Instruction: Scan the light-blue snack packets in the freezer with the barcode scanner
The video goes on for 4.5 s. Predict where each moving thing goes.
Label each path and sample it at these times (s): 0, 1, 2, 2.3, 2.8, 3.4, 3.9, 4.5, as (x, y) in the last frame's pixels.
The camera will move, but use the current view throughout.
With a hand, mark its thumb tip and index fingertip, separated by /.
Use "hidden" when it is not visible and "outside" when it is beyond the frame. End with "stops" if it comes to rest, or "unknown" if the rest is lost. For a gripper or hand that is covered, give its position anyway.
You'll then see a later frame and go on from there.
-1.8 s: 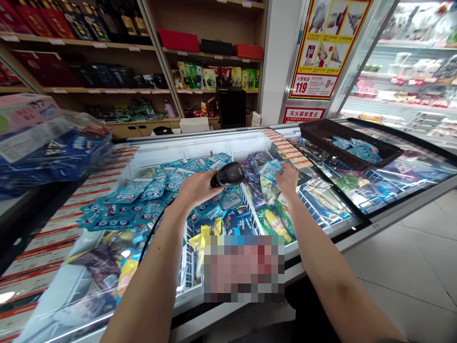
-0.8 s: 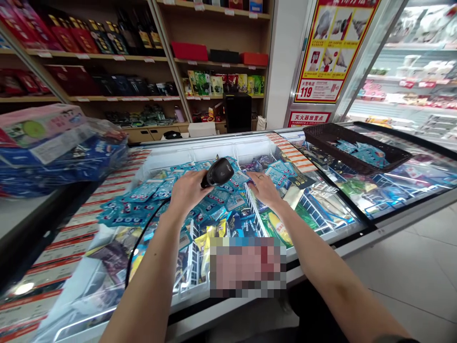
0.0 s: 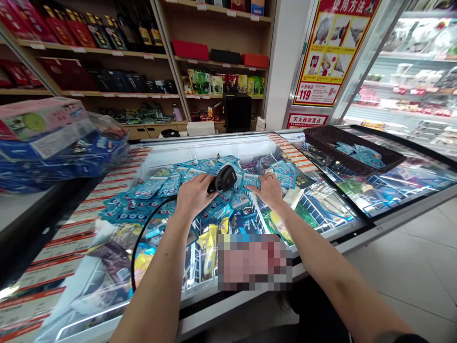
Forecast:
black barcode scanner: (223, 179) (231, 185) (230, 183) (228, 182) (225, 180) (215, 175) (215, 176) (220, 179)
light-blue snack packet: (251, 181) (257, 169) (258, 169) (276, 172) (281, 168) stops
left hand: (217, 189)/(216, 179) (226, 193)/(222, 185) (224, 192)/(221, 185) (222, 192)/(218, 185) (219, 190)/(215, 182) (210, 187)/(206, 179) (211, 187)/(206, 178) (215, 190)/(212, 181)
right hand: (250, 185)/(261, 179) (267, 173)/(266, 167) (269, 172)/(268, 166) (281, 173)/(285, 165) (278, 177)/(275, 174) (253, 184)/(249, 175) (251, 192)/(249, 181) (256, 184)/(262, 175)

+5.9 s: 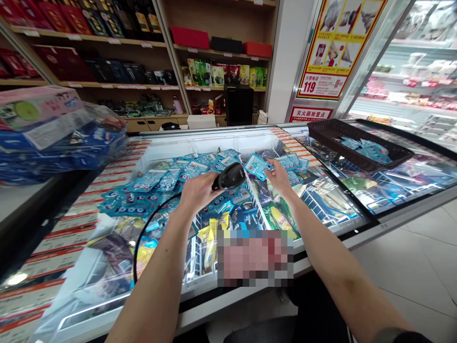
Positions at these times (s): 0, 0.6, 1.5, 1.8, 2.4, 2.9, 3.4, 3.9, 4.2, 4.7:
black barcode scanner: (228, 177) (228, 177) (228, 176) (223, 172) (216, 167) (216, 167) (217, 168) (218, 169) (220, 170) (229, 178)
light-blue snack packet: (257, 167) (272, 164) (283, 161) (284, 161) (286, 163) (286, 163) (286, 163) (286, 163) hidden hidden
light-blue snack packet: hidden hidden hidden hidden hidden (239, 180) (244, 179) (256, 177) (271, 172) (266, 180)
left hand: (223, 188)/(220, 178) (223, 188)/(220, 178) (221, 187)/(217, 178) (217, 183)/(213, 174) (212, 180)/(206, 172) (213, 180)/(207, 171) (213, 181)/(207, 172) (214, 181)/(207, 173) (215, 182)/(210, 173) (222, 188)/(219, 179)
right hand: (266, 170)/(266, 163) (280, 168)/(282, 159) (282, 171)/(278, 172) (276, 171)/(275, 169) (244, 202)/(238, 186) (246, 190)/(243, 181) (247, 186)/(247, 174) (254, 186)/(253, 182) (269, 168)/(266, 170) (272, 173)/(272, 167)

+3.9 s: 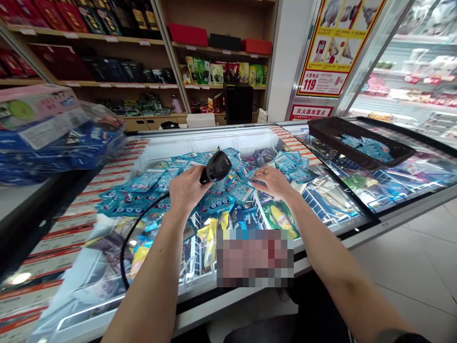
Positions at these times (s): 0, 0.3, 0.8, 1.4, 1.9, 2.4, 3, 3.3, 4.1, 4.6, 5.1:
black barcode scanner: (216, 168) (218, 169) (228, 177) (229, 177) (231, 177) (233, 178) (231, 178) (230, 178) (229, 177) stops
light-blue snack packet: (256, 176) (270, 171) (266, 179) (267, 169) (265, 162) (264, 163) (280, 167) (284, 164) (287, 159) (286, 164) (286, 164)
light-blue snack packet: (241, 191) (241, 191) (241, 191) (241, 191) (241, 191) (241, 191) (241, 191) (241, 191) (241, 191) (243, 192) (257, 185)
left hand: (212, 180)/(205, 172) (213, 181)/(209, 172) (220, 188)/(218, 178) (223, 187)/(220, 178) (223, 188)/(222, 177) (224, 188)/(223, 178) (223, 188)/(223, 179) (223, 188)/(222, 179) (222, 188)/(220, 177) stops
right hand: (253, 185)/(253, 181) (268, 166)/(266, 169) (271, 172)/(271, 166) (272, 165)/(272, 161) (274, 161)/(272, 157) (273, 161)/(272, 157) (288, 162)/(287, 158) (295, 163)/(293, 159) (276, 166)/(275, 164) (246, 196)/(252, 185) (263, 174)/(266, 171)

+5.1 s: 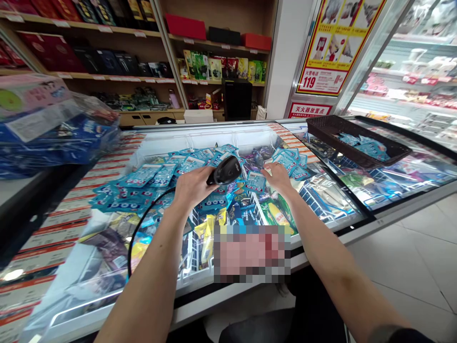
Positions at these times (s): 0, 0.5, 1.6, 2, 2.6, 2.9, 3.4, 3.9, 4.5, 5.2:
black barcode scanner: (225, 171) (225, 173) (228, 174) (228, 174) (228, 174) (228, 175) (228, 174) (220, 169) (205, 164) (221, 170)
light-blue snack packet: (255, 181) (257, 174) (258, 161) (257, 163) (257, 164) (266, 160) (277, 163) (282, 158) (282, 163) (282, 163)
light-blue snack packet: hidden hidden hidden hidden hidden hidden hidden hidden (235, 161) (255, 163)
left hand: (218, 182)/(215, 173) (218, 183)/(215, 173) (219, 185)/(219, 174) (220, 185)/(219, 175) (220, 185)/(219, 175) (221, 186)/(220, 175) (221, 185)/(220, 174) (212, 180)/(209, 169) (200, 177)/(195, 168) (213, 181)/(211, 171)
right hand: (261, 171)/(264, 168) (258, 185)/(264, 166) (267, 163)/(265, 156) (267, 164)/(264, 157) (266, 165)/(264, 158) (276, 163)/(275, 155) (270, 169)/(272, 162) (271, 164)/(272, 158) (236, 162)/(244, 157) (261, 166)/(265, 160)

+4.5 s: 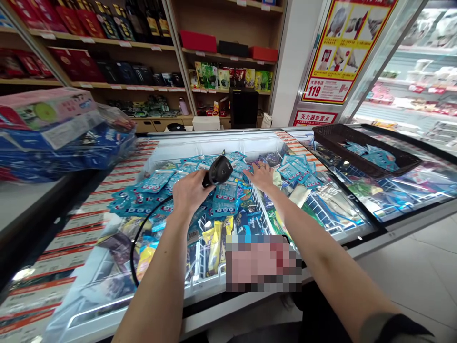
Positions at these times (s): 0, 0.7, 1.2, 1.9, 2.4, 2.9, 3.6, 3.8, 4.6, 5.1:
black barcode scanner: (218, 171) (233, 178) (238, 181) (238, 180) (238, 181) (237, 180) (237, 181) (237, 181) (229, 183) (222, 183)
light-blue snack packet: (244, 169) (264, 171) (265, 170) (265, 169) (265, 170) (283, 169) (288, 170) (290, 169) (291, 166) (285, 171)
left hand: (213, 184)/(208, 175) (225, 188)/(223, 178) (231, 192)/(228, 182) (231, 191)/(229, 181) (231, 191)/(229, 181) (230, 190)/(227, 180) (230, 191)/(228, 181) (230, 191)/(228, 181) (220, 194)/(220, 183) (213, 194)/(214, 183)
right hand: (246, 170)/(253, 165) (270, 174)/(274, 168) (272, 173)/(276, 168) (271, 172)/(275, 167) (271, 173)/(276, 168) (287, 171)/(292, 164) (286, 174)/(284, 172) (289, 174)/(285, 171) (288, 174)/(282, 169) (279, 177)/(274, 173)

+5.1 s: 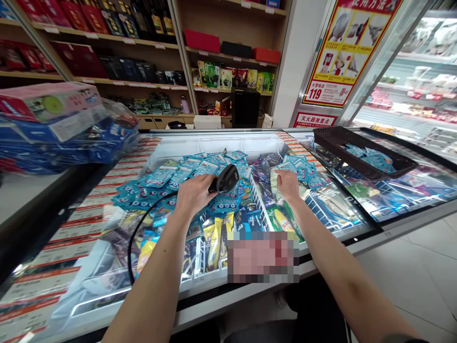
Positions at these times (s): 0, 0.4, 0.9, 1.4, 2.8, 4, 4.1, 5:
black barcode scanner: (225, 180) (222, 176) (221, 177) (228, 177) (241, 182) (221, 173) (220, 173) (214, 169)
light-blue snack packet: hidden (244, 171) (253, 169) (265, 169) (265, 169) (288, 167) stops
left hand: (216, 190)/(217, 179) (214, 187)/(213, 177) (215, 188)/(213, 178) (220, 188)/(218, 178) (231, 193)/(233, 180) (214, 184)/(211, 175) (214, 184)/(211, 175) (208, 182)/(204, 172)
right hand: (280, 176)/(275, 172) (261, 173)/(260, 169) (257, 175)/(264, 165) (272, 173)/(276, 165) (271, 173)/(273, 168) (282, 175)/(282, 171) (281, 175)/(282, 170) (257, 173)/(255, 164)

